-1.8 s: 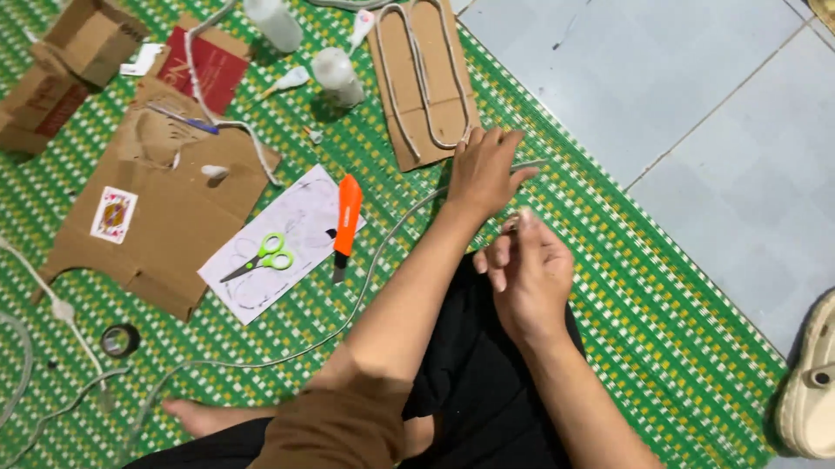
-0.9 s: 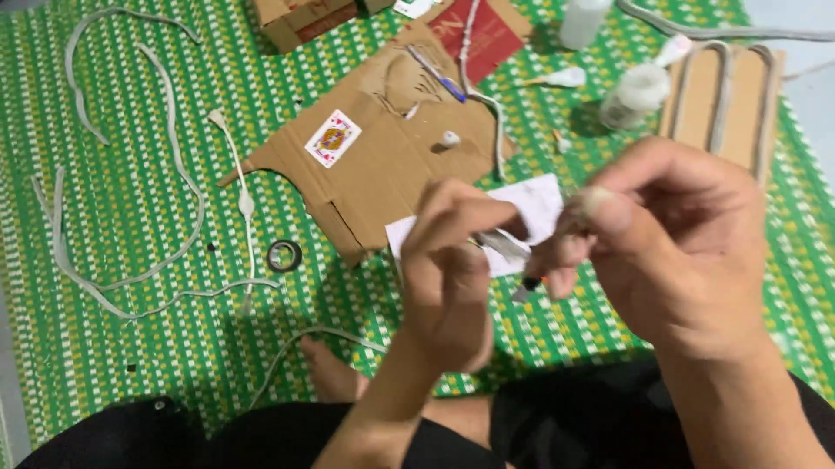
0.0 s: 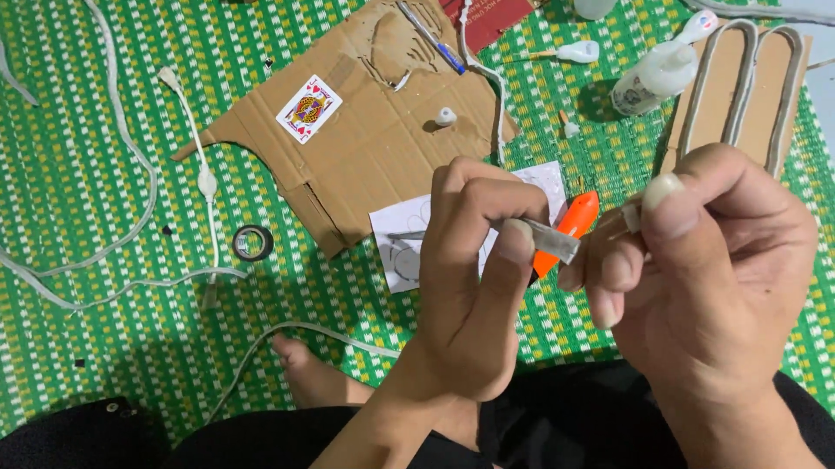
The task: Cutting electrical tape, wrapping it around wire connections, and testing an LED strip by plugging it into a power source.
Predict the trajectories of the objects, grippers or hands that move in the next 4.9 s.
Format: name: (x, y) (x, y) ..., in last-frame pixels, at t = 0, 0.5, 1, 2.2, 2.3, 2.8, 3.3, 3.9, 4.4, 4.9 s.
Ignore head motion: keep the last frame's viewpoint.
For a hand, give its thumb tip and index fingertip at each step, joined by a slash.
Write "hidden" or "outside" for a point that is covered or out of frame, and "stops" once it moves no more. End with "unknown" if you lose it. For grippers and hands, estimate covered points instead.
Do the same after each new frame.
grey LED strip: (365, 345) (357, 349) (370, 347) (402, 371) (395, 370) (390, 368) (384, 365) (371, 371) (362, 371) (369, 368)
white two-pin connector with wires: (633, 218) (595, 235) (616, 234) (542, 234) (542, 230) (551, 223) (584, 236) (598, 257) (570, 258) (579, 253)
left hand: (521, 236)/(551, 218) (498, 223)/(536, 225) (506, 224)/(539, 215) (510, 221)/(556, 251) (505, 218)/(551, 247) (520, 214)/(559, 233) (539, 226)/(563, 248) (520, 240)/(535, 246) (511, 235)/(531, 238) (530, 234)/(540, 237)
right hand: (662, 190)/(672, 227) (611, 223)/(635, 246) (585, 243)/(621, 242) (548, 245)/(570, 202) (544, 247)/(567, 206) (542, 252)/(563, 216) (612, 228)/(569, 238) (618, 221)/(606, 259) (593, 228)/(580, 259) (599, 224)/(590, 259)

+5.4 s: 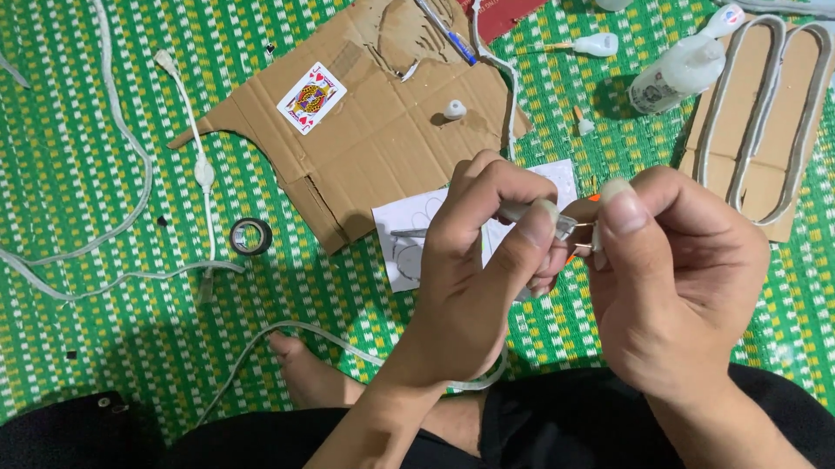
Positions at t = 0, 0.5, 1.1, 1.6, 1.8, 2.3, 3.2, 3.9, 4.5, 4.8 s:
grey LED strip: (365, 356) (360, 356) (367, 358) (360, 357) (359, 356) (351, 363) (350, 362) (360, 353) (340, 358) (327, 365)
white two-pin connector with wires: (595, 237) (586, 238) (550, 229) (569, 253) (566, 254) (575, 256) (573, 252) (581, 250) (580, 241) (606, 234)
left hand: (547, 218)/(557, 218) (542, 219)/(553, 224) (541, 222)/(543, 215) (507, 212)/(543, 222) (517, 211)/(544, 220) (521, 220)/(546, 226) (522, 221)/(537, 223) (533, 228)/(545, 234) (523, 232)/(536, 232) (540, 230)/(554, 228)
right hand: (615, 203)/(612, 252) (611, 207)/(609, 252) (557, 242)/(563, 241) (586, 259)/(578, 285) (591, 264)/(577, 293) (595, 265)/(585, 300) (594, 256)/(577, 282) (594, 254)/(589, 282) (603, 239)/(589, 266) (636, 226)/(633, 271)

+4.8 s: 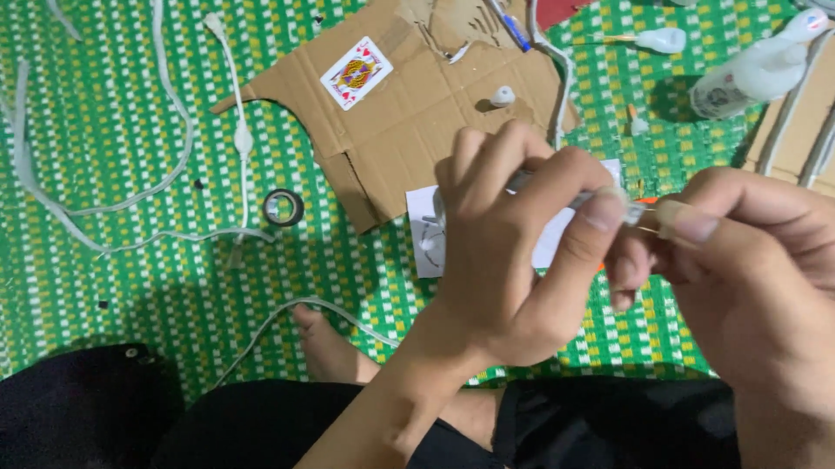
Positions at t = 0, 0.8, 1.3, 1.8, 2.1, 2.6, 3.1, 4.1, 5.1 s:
grey LED strip: (374, 332) (362, 334) (366, 326) (366, 329) (365, 329) (361, 330) (361, 331) (354, 335) (345, 333)
white two-pin connector with wires: (661, 224) (624, 303) (620, 289) (618, 288) (617, 286) (608, 282) (607, 281) (604, 275) (610, 262)
left hand: (616, 208)/(618, 211) (568, 243)/(532, 298) (587, 244)/(591, 307) (593, 245)/(607, 316) (591, 240)/(606, 318) (582, 237)/(594, 317) (581, 239)/(594, 314) (570, 237)/(596, 301) (564, 230)/(557, 309)
right hand: (694, 218)/(689, 262) (647, 298)/(661, 343) (644, 287)/(644, 322) (635, 284)/(636, 320) (638, 284)/(636, 317) (627, 277)/(627, 310) (621, 273)/(627, 311) (616, 263)/(634, 308) (621, 254)/(630, 292)

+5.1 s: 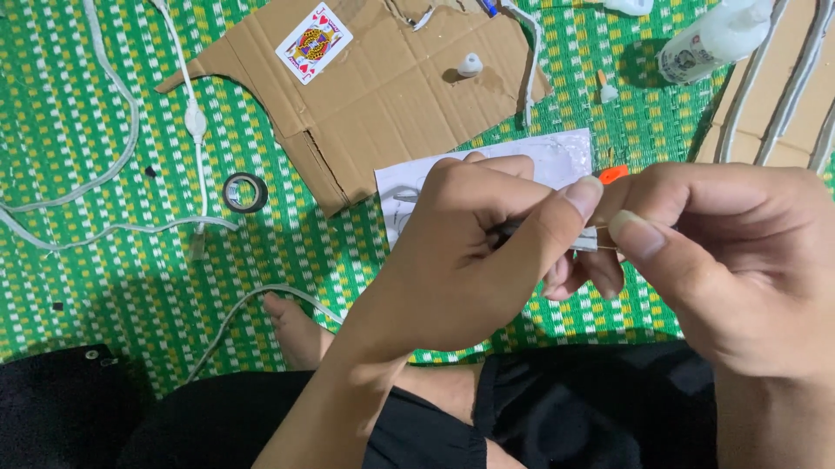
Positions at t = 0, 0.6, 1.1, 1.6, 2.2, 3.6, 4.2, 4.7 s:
grey LED strip: (329, 311) (329, 317) (344, 177) (439, 251) (400, 244) (63, 282) stops
grey LED strip: (522, 16) (522, 16) (522, 16) (522, 16) (522, 16) (522, 16) outside outside
white two-pin connector with wires: (616, 240) (608, 235) (706, 203) (590, 256) (598, 250) outside (816, 164) (833, 264)
left hand: (583, 202)/(564, 289) (578, 200)/(581, 291) (567, 253)/(572, 289) (367, 249)/(350, 207) (293, 203)/(289, 206) (548, 109)/(543, 102) (663, 65)/(660, 94) unknown
right hand: (628, 232)/(635, 272) (618, 226)/(630, 271) (740, 193)/(729, 240) (594, 228)/(600, 272) (608, 225)/(609, 261) outside outside outside

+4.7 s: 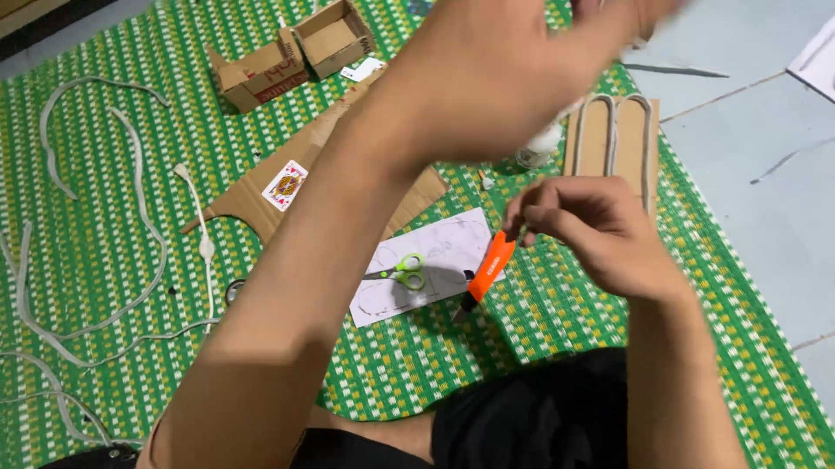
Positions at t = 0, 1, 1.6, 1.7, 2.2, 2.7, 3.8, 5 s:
grey LED strip: (549, 171) hidden (196, 266) (207, 129) (352, 135) (262, 114) (304, 126) (315, 126)
white two-pin connector with wires: (524, 224) (541, 412) (508, 230) (473, 207) (440, 188) (425, 194) (418, 194) (426, 196)
right hand: (539, 213)/(538, 241) (561, 414)/(552, 442) (524, 219)/(525, 258) (494, 189)/(499, 226) (444, 171)/(460, 196) (438, 181)/(436, 200) (428, 185)/(432, 203) (435, 189)/(441, 209)

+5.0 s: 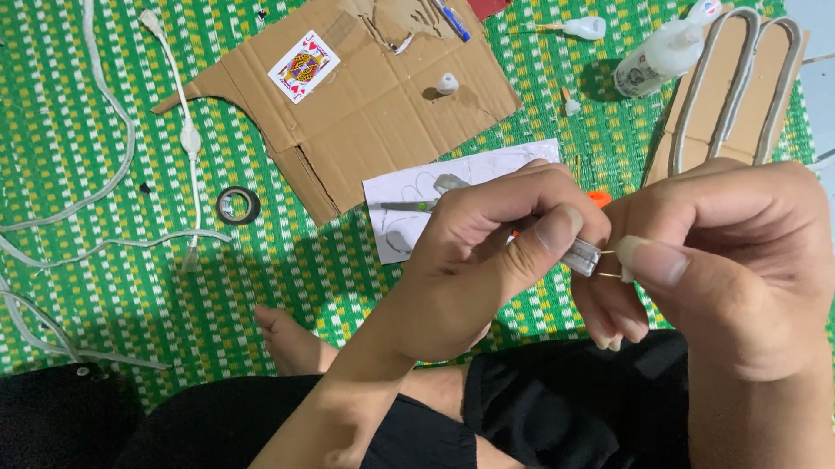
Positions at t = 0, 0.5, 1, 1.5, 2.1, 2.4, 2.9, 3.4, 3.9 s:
grey LED strip: (579, 257) (577, 253) (575, 244) (583, 250) (583, 245) (593, 249) (587, 244) (592, 240) (601, 253)
right hand: (648, 260)/(655, 298) (642, 253)/(650, 297) (644, 245)/(657, 289) (653, 249)/(647, 285) (646, 244)/(661, 294) (659, 247)/(663, 300) (654, 244)/(653, 295) (650, 248)/(653, 299) (664, 249)/(675, 305)

